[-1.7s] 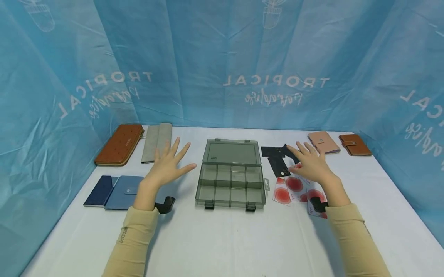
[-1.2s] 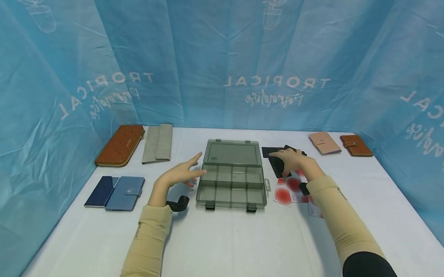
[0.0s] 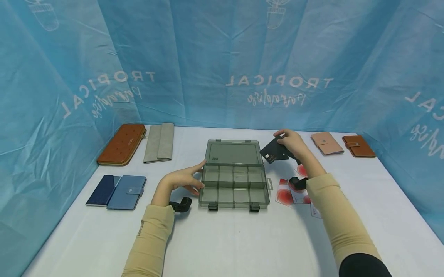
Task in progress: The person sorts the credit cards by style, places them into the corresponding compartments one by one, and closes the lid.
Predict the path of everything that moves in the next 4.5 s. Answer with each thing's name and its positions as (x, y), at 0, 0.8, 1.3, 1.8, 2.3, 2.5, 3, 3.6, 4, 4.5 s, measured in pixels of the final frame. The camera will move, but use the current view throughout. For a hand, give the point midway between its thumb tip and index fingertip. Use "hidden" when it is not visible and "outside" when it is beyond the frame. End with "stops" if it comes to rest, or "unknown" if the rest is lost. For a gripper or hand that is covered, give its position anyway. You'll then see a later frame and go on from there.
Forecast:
black credit card: (272, 150) (227, 167) (216, 174) (215, 178) stops
black credit card: (279, 156) (279, 156) (279, 156) (279, 156) (279, 156) (279, 156) (269, 159) (274, 159) (277, 156) (264, 155)
right hand: (270, 138) (228, 158) (221, 169) (219, 172) (232, 151) (253, 145) (262, 157) (262, 154) (267, 144) (265, 144)

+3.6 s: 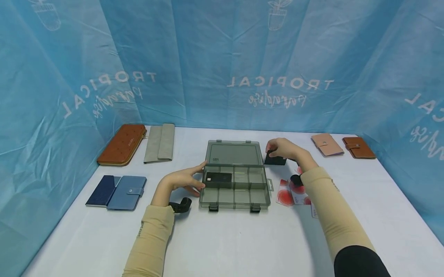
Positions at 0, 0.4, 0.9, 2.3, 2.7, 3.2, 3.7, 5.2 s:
black credit card: (275, 159) (278, 157) (265, 155) (247, 177) stops
black credit card: (307, 161) (307, 161) (307, 161) (307, 161) (303, 162) (300, 164) (293, 152) (237, 162)
right hand: (263, 154) (268, 145) (266, 145) (248, 174) (274, 154) (295, 159) (290, 150) (236, 155)

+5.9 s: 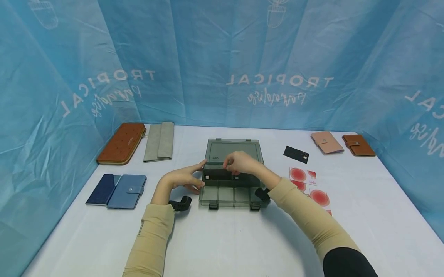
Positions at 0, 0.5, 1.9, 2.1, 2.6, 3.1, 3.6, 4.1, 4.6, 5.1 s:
black credit card: (296, 155) (296, 155) (288, 152) (288, 154) (290, 157) (288, 157) (281, 154) (265, 155) (248, 174) (247, 175)
right hand: (221, 168) (221, 170) (283, 148) (284, 150) (281, 155) (276, 152) (273, 142) (267, 147) (250, 168) (250, 172)

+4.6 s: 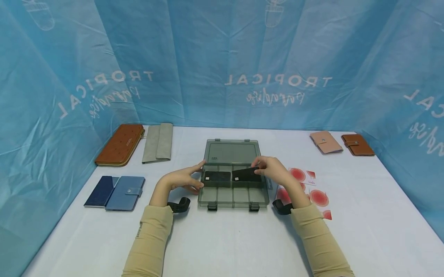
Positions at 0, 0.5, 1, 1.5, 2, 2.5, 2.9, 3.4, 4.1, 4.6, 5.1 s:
red and white credit card: (302, 176) (302, 176) (302, 176) (295, 173) (295, 171) (289, 161) (255, 165) (226, 189) (215, 195) stops
right hand: (248, 169) (249, 173) (253, 168) (285, 170) (287, 170) (281, 150) (254, 152) (231, 181) (221, 190) (221, 192) (265, 184)

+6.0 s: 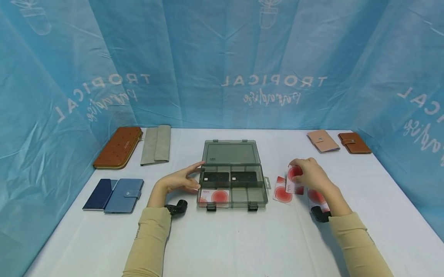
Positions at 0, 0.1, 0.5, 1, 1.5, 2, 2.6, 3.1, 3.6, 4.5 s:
red and white credit card: (295, 179) (295, 179) (276, 172) (248, 191) (244, 195) stops
red and white credit card: (282, 191) (282, 191) (282, 191) (282, 191) (282, 191) (282, 191) (282, 191) (279, 189) (280, 179) (241, 176)
right hand: (286, 172) (287, 168) (276, 163) (250, 186) (244, 189) (246, 190) (268, 177) (275, 186) (277, 171) (237, 167)

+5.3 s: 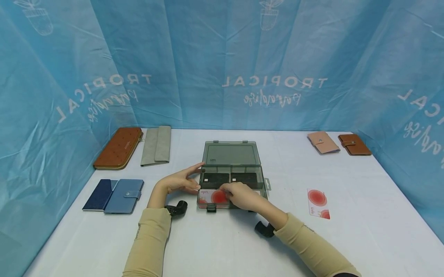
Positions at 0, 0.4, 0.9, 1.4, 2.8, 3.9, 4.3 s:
red and white credit card: (318, 204) (318, 204) (318, 204) (318, 204) (305, 180) (250, 191) (246, 196)
right hand: (217, 192) (217, 190) (228, 186) (271, 185) (298, 167) (247, 184) (247, 191)

